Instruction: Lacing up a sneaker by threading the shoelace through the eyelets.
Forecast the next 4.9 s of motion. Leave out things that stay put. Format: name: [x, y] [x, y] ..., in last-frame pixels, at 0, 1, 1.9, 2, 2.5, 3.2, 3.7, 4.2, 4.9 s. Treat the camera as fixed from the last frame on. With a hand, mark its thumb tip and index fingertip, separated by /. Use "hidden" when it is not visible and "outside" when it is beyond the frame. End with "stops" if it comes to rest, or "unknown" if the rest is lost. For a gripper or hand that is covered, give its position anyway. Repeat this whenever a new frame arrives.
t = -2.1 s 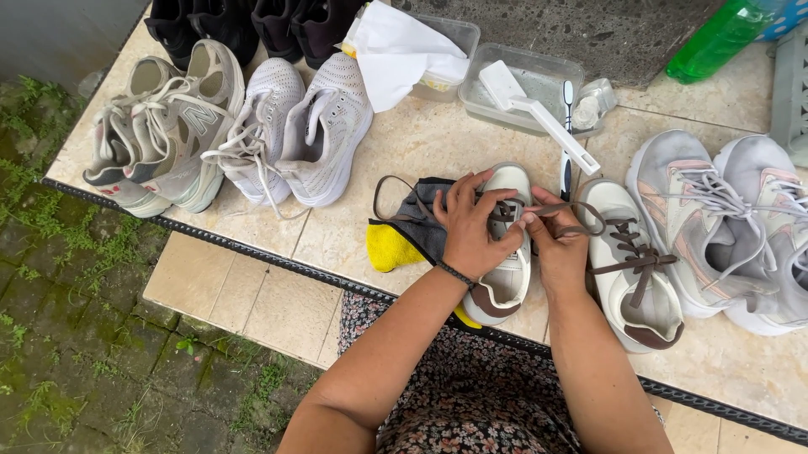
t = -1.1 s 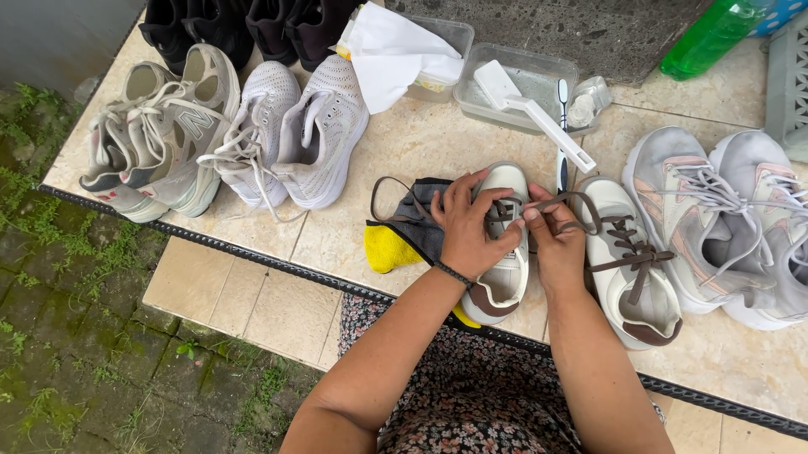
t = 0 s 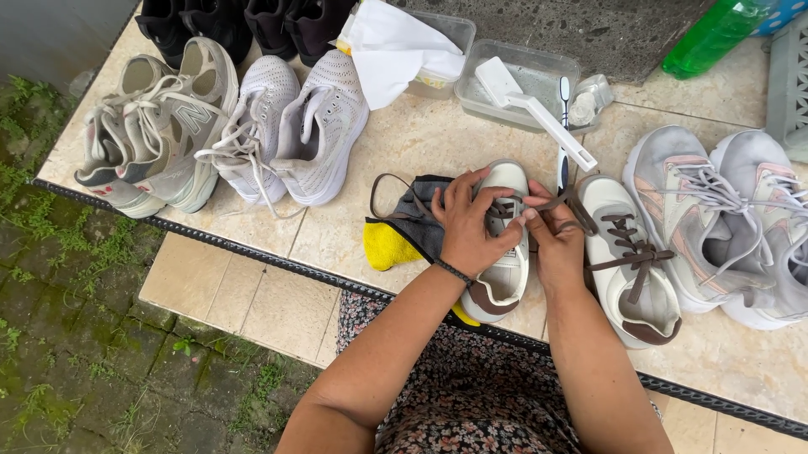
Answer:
right hand: [527, 209]/[527, 200] [529, 209]/[527, 208] [525, 210]/[524, 207] [527, 210]/[525, 207] [532, 206]/[530, 212] [528, 210]/[528, 208] [531, 208]/[531, 211] [546, 205]/[543, 207] [543, 205]/[539, 207]

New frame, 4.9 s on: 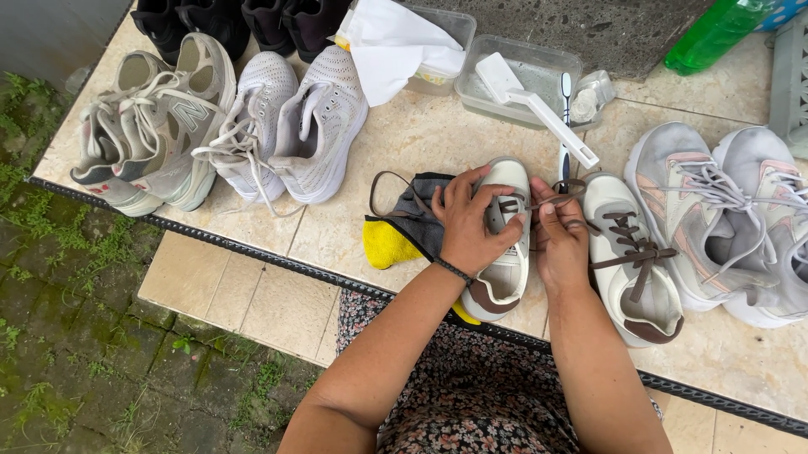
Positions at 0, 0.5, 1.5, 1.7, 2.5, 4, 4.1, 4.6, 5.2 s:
left hand: [521, 220]/[510, 194] [521, 220]/[511, 194] [510, 220]/[512, 199] [509, 223]/[513, 200] [501, 207]/[509, 199] [534, 206]/[540, 199] [536, 202]/[539, 195] [534, 189]/[532, 180] [535, 193]/[529, 185]
right hand: [543, 202]/[540, 205] [531, 208]/[527, 207] [532, 206]/[528, 207] [530, 208]/[532, 214] [529, 208]/[534, 214] [532, 206]/[528, 210] [530, 205]/[529, 207] [578, 202]/[550, 197] [518, 211]/[517, 205]

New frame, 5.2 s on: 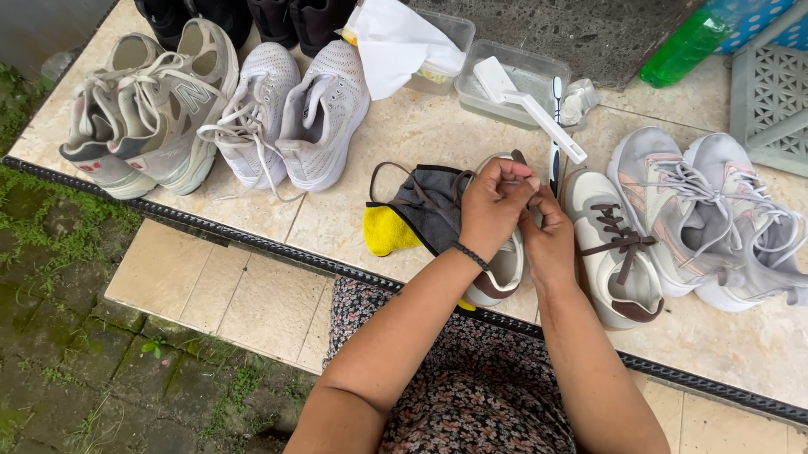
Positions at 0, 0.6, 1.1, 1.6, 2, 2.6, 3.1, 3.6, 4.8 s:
brown shoelace: [523, 180] [525, 181] [529, 187] [526, 188] [529, 189] [527, 191] [518, 186] [531, 191] [528, 197]
left hand: [533, 180]/[527, 172] [532, 178]/[517, 165] [546, 185]/[528, 175] [522, 172]/[506, 166] [543, 190]/[526, 176] [541, 185]/[535, 172] [504, 170]/[496, 155] [539, 182]/[535, 171] [546, 190]/[536, 189]
right hand: [516, 199]/[514, 193] [541, 191]/[529, 195] [532, 193]/[527, 192] [549, 205]/[548, 209] [531, 205]/[530, 196] [535, 203]/[532, 211] [543, 211]/[538, 216] [530, 206]/[563, 173] [533, 205]/[550, 181]

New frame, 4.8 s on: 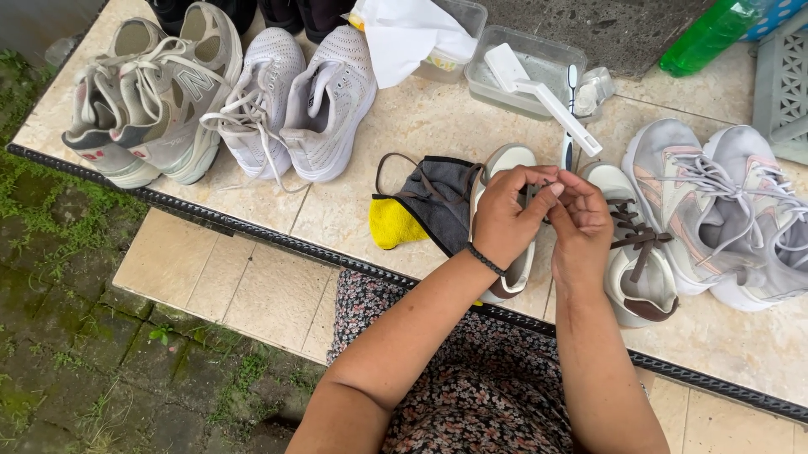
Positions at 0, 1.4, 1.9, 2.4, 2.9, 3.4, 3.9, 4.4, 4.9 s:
brown shoelace: [540, 190] [536, 190] [536, 195] [508, 184] [507, 184] [507, 185] [506, 181] [504, 186] [508, 190]
left hand: [560, 183]/[549, 182] [516, 197]/[517, 174] [508, 219]/[501, 189] [488, 198]/[485, 185] [477, 194]/[470, 181] [481, 196]/[469, 182] [502, 203]/[483, 182] [493, 190]/[491, 193] [484, 188]/[483, 192]
right hand: [545, 199]/[564, 174] [553, 190]/[558, 192] [565, 183]/[570, 186] [514, 191]/[518, 186] [511, 197]/[513, 194] [506, 200]/[508, 198] [511, 195]/[511, 193] [516, 197]/[520, 185] [501, 212]/[544, 180]

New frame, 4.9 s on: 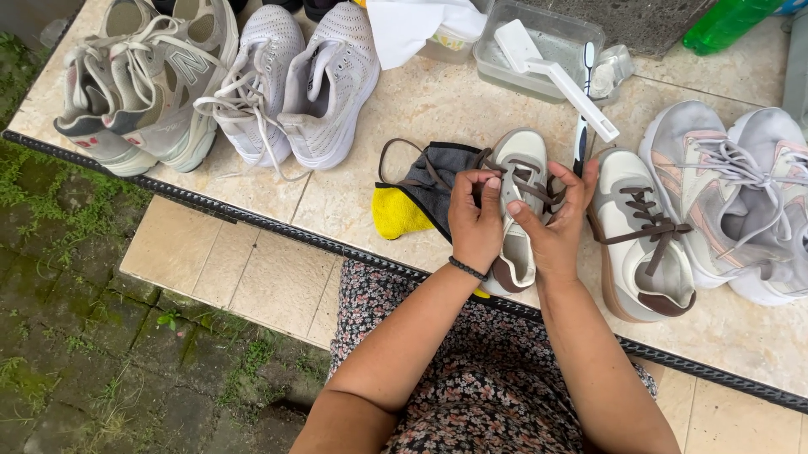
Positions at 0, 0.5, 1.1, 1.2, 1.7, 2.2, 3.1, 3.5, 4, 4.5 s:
brown shoelace: [516, 179] [501, 177] [513, 174] [513, 173] [505, 174] [512, 172] [510, 173] [507, 175] [501, 168] [506, 173]
left hand: [490, 176]/[490, 181] [434, 189]/[434, 190] [503, 181]/[499, 181] [499, 182]/[497, 184] [467, 182]/[462, 174] [509, 185]/[504, 182] [508, 187]/[506, 173] [482, 178]/[486, 182] [471, 167]/[470, 151] [485, 179]/[493, 176]

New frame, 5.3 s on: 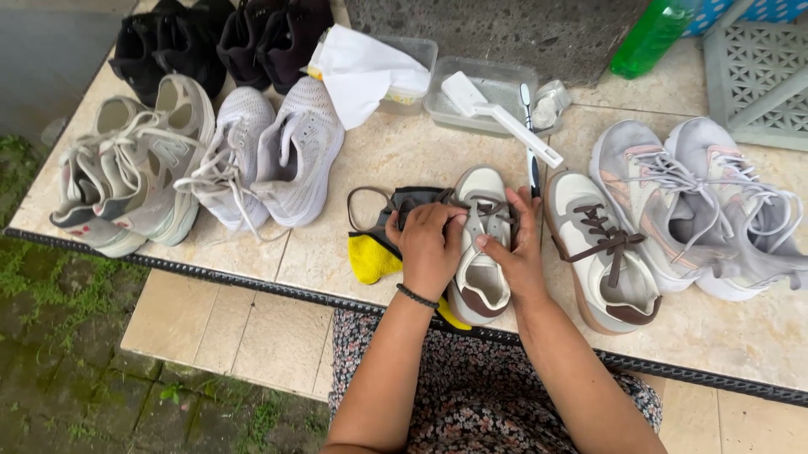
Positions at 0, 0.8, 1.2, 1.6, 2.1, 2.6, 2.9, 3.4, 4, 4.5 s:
left hand: [462, 215]/[462, 215] [465, 216]/[464, 215] [460, 213]/[455, 206] [450, 214]/[447, 216] [468, 217]/[464, 215] [472, 216]/[466, 222] [465, 217]/[463, 223] [472, 225]/[468, 226] [460, 200]/[455, 209] [503, 235]/[496, 239]
right hand: [476, 242]/[510, 192] [474, 243]/[510, 193] [475, 243]/[510, 193] [475, 244]/[510, 194] [476, 242]/[509, 193] [477, 256]/[503, 189] [508, 240]/[503, 192] [508, 242]/[502, 200] [506, 240]/[501, 201] [499, 243]/[495, 202]

